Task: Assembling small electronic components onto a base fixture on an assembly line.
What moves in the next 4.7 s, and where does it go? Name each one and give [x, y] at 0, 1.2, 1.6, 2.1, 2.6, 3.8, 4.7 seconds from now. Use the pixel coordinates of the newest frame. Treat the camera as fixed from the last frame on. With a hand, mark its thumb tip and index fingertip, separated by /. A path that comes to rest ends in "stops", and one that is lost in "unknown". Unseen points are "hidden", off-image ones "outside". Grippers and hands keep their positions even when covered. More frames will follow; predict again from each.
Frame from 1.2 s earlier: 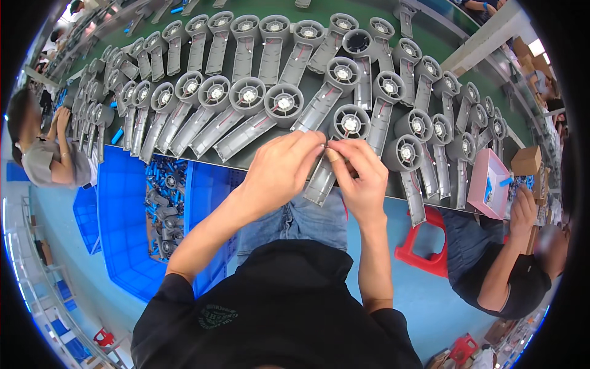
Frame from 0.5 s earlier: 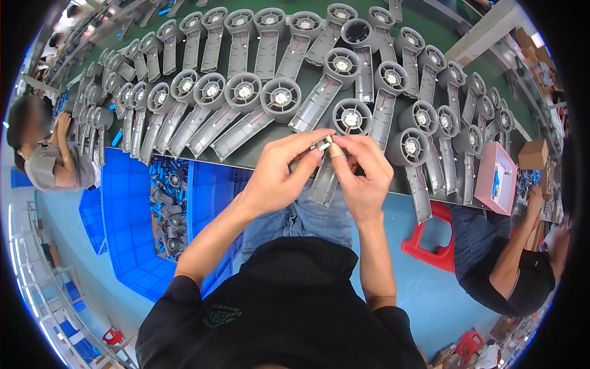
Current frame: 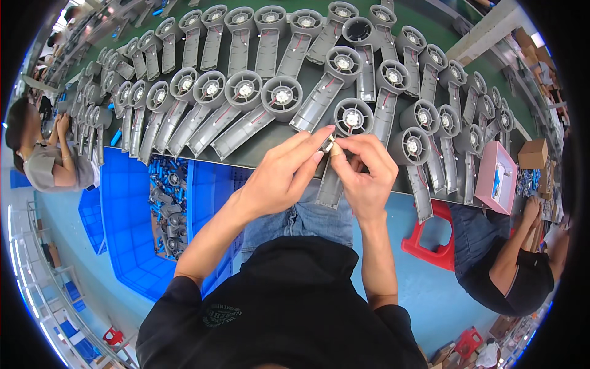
gray handheld fan housing: [345, 137] [341, 135] [333, 134] outside outside outside hidden
small circuit board with blue battery: [327, 145] [322, 145] [331, 146] [268, 25] outside outside hidden
gray handheld fan housing: hidden hidden hidden hidden hidden [338, 130] [351, 135]
left hand: [315, 155]/[332, 127] [313, 150]/[327, 133] [324, 149]/[344, 126] outside [125, 37]/[117, 35] [318, 185]/[325, 163] [316, 155]/[328, 140]
right hand: [336, 150]/[340, 142] [333, 146]/[337, 141] [342, 184]/[341, 192] outside/[321, 3] outside [509, 174]/[518, 166] [359, 162]/[366, 157]

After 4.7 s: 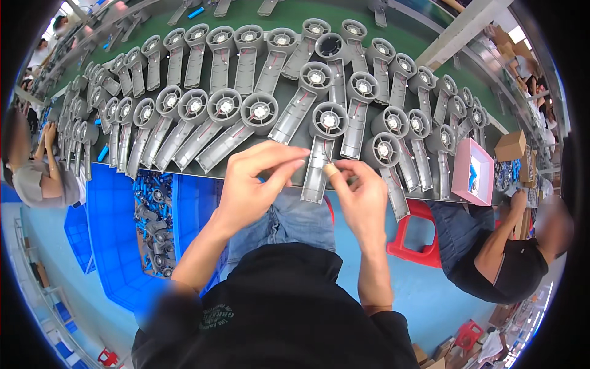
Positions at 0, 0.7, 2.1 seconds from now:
left hand: [292, 165]/[302, 151] [305, 154]/[304, 151] [291, 160]/[304, 142]
right hand: [334, 169]/[340, 164] [316, 157]/[315, 149] [311, 154]/[316, 148]

